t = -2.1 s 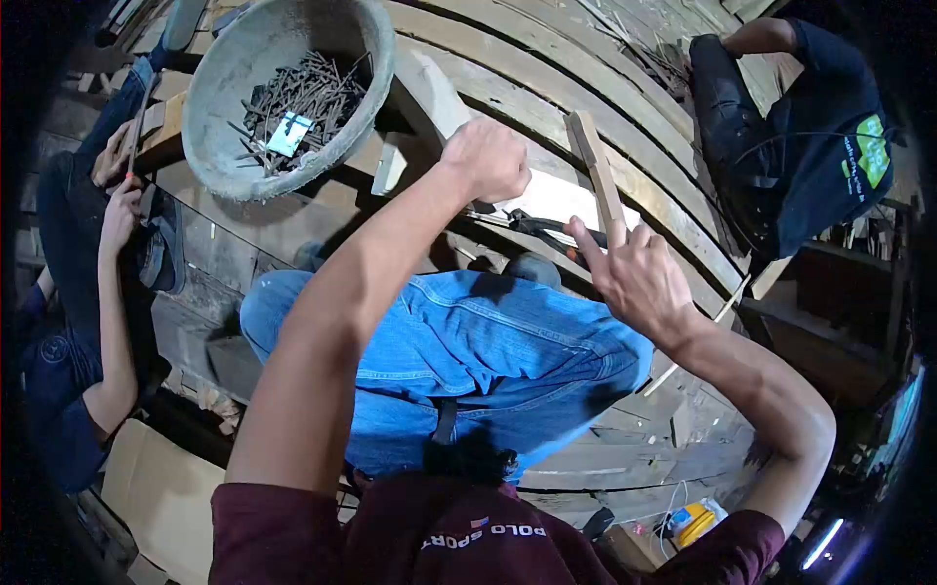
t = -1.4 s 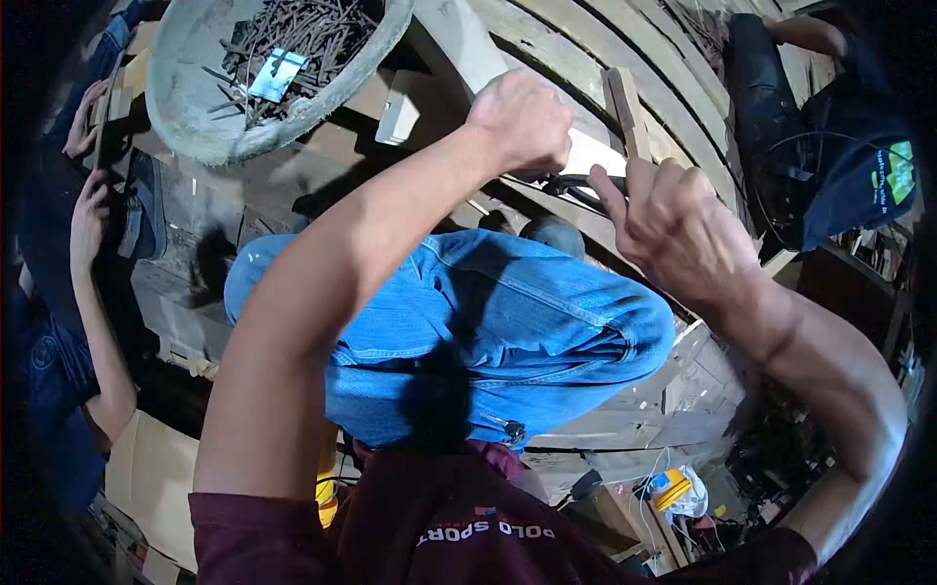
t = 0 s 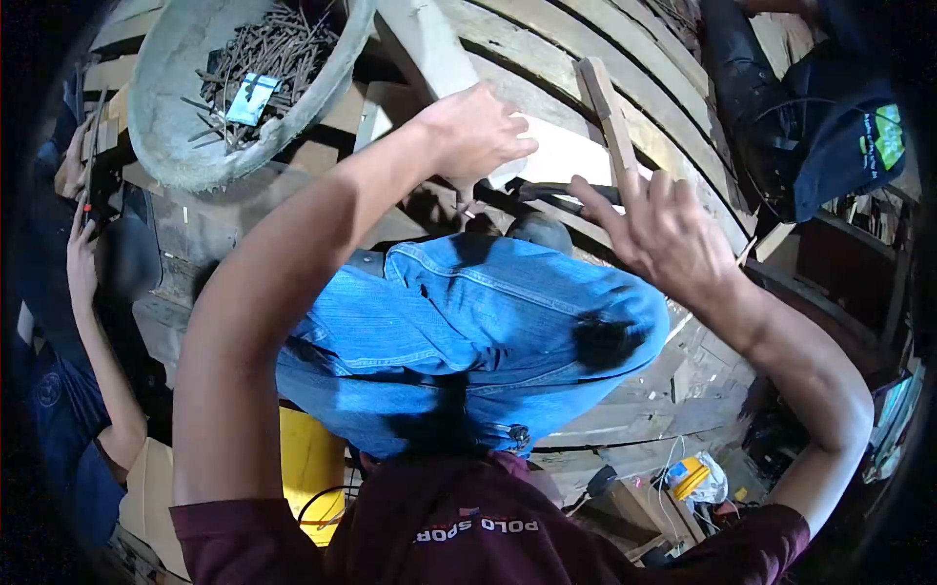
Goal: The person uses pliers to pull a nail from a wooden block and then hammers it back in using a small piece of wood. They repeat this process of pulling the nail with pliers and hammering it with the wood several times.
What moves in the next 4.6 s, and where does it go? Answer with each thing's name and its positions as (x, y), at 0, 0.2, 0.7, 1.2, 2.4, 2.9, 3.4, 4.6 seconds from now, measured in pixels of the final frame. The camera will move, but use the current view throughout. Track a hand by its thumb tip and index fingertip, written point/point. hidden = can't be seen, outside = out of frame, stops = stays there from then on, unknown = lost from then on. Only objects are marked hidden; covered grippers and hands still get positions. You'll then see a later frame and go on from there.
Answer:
thick wooden block with nails: (444, 76) (446, 70) (537, 94) (595, 101) (407, 99) (388, 97) (392, 95) (473, 103)
black and orange pliers: (558, 196) (572, 187) (690, 173) (730, 180) (663, 190) stops
narrow wooden stick: (611, 126) (611, 126) (611, 126) (611, 126) (605, 115) (517, 149) (461, 63) (551, 101)
left hand: (487, 185)/(513, 142) (494, 147)/(507, 135) (560, 142)/(571, 70) (623, 143)/(604, 64) (435, 134)/(361, 52) (413, 117)/(343, 58) (414, 105)/(348, 54) (467, 115)/(446, 52)
right hand: (623, 208)/(584, 172) (628, 190)/(616, 167) (745, 261)/(729, 153) (725, 276)/(747, 200) (605, 149)/(633, 140) (501, 274)/(536, 188) (495, 240)/(454, 119) (528, 230)/(560, 142)

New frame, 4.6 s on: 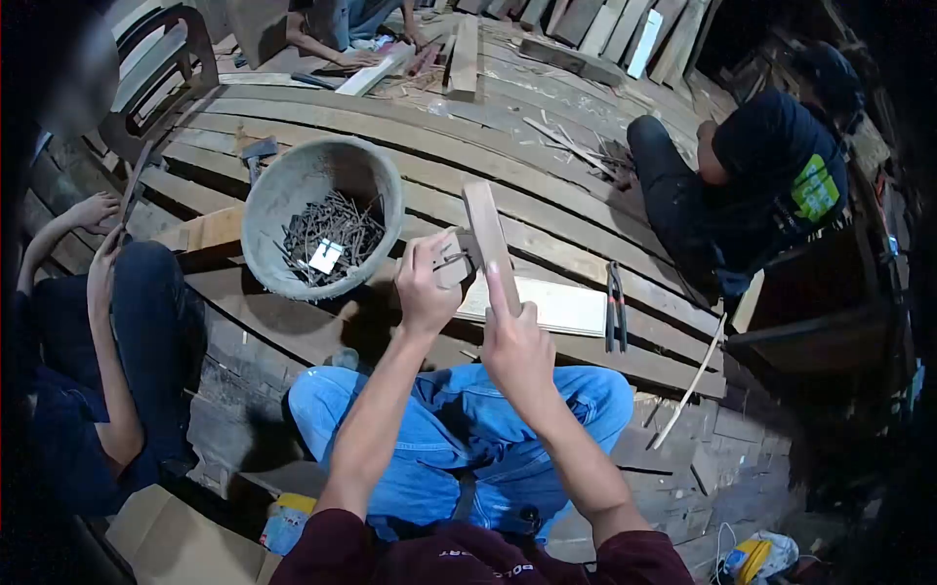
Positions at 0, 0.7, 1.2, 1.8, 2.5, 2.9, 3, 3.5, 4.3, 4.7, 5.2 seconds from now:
thick wooden block with nails: (458, 259) (465, 233) (531, 249) (483, 261) (475, 252) (468, 251) (472, 254) (474, 249) (474, 240) (474, 248) (475, 234)
narrow wooden stick: (492, 252) (506, 229) (553, 281) (512, 298) (507, 291) (497, 246) (498, 264) (506, 235) (507, 273) (499, 239) (505, 271)
left hand: (457, 266)/(444, 235) (465, 254)/(448, 216) (515, 272)/(523, 229) (474, 266)/(487, 241) (472, 260)/(474, 228) (460, 253)/(468, 230) (458, 252)/(468, 228) (468, 253)/(474, 228) (475, 254)/(470, 224) (465, 258)/(467, 231) (473, 246)/(474, 226)
right hand: (493, 318)/(495, 268) (499, 298)/(511, 248) (538, 338)/(562, 292) (507, 353)/(520, 303) (496, 347)/(508, 295) (493, 316)/(499, 265) (493, 325)/(499, 274) (498, 303)/(507, 255) (503, 322)/(512, 273) (502, 305)/(509, 256) (501, 322)/(510, 276)

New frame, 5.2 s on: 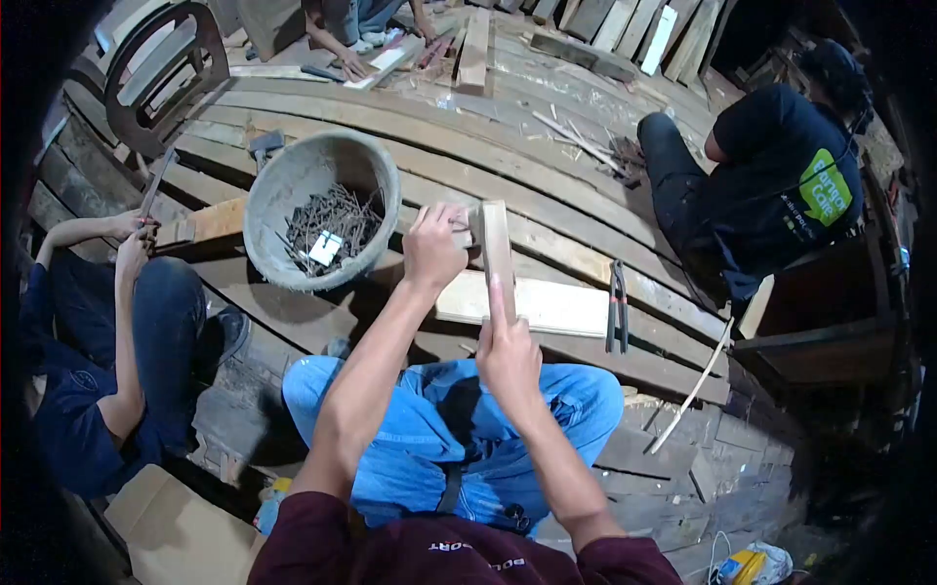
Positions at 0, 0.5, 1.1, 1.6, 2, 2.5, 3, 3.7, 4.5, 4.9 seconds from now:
narrow wooden stick: (499, 266) (494, 245) (494, 254) (487, 219) (491, 226) (497, 256) (503, 214) (501, 241) (514, 229) (514, 211)
left hand: (466, 240)/(467, 220) (457, 239)/(466, 221) (470, 258)/(437, 197) (461, 253)/(460, 206) (465, 250)/(461, 208) (466, 250)/(460, 210) (478, 247)/(471, 210) (476, 243)/(466, 208) (480, 249)/(477, 216) (483, 244)/(474, 213)
right hand: (490, 317)/(500, 271) (486, 309)/(494, 260) (484, 314)/(496, 263) (492, 292)/(490, 240) (494, 297)/(490, 246) (498, 312)/(494, 263) (500, 286)/(501, 235) (496, 308)/(501, 259) (500, 289)/(512, 242) (496, 277)/(512, 229)

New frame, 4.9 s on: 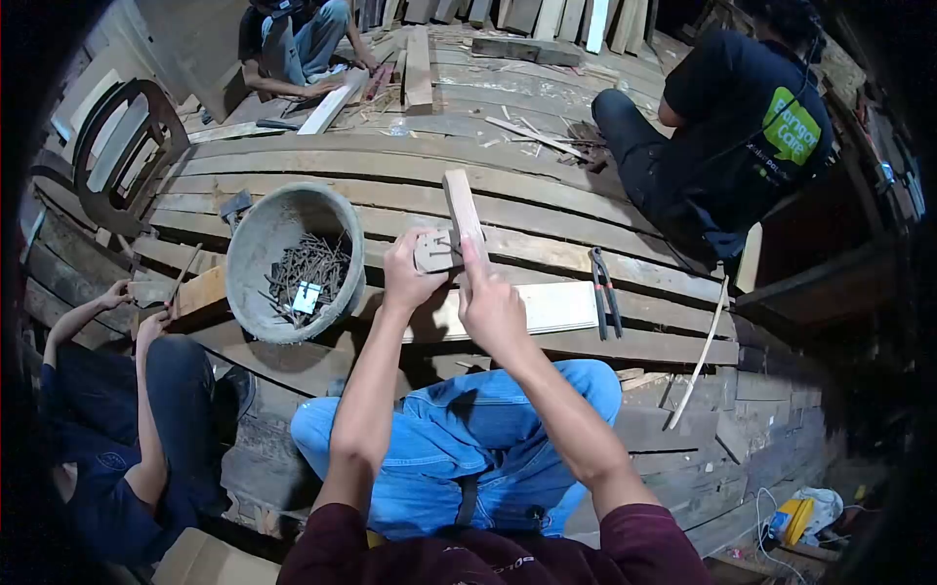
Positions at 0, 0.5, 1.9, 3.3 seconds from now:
thick wooden block with nails: (436, 252) (430, 249) (432, 240) (431, 230)
narrow wooden stick: (467, 228) (476, 275) (484, 281) (473, 259)
left hand: (447, 265)/(431, 238) (444, 263)/(424, 231) (435, 237)/(413, 207) (407, 212)/(415, 194)
right hand: (464, 295)/(468, 246) (477, 322)/(476, 273) (489, 335)/(492, 288) (472, 310)/(470, 261)

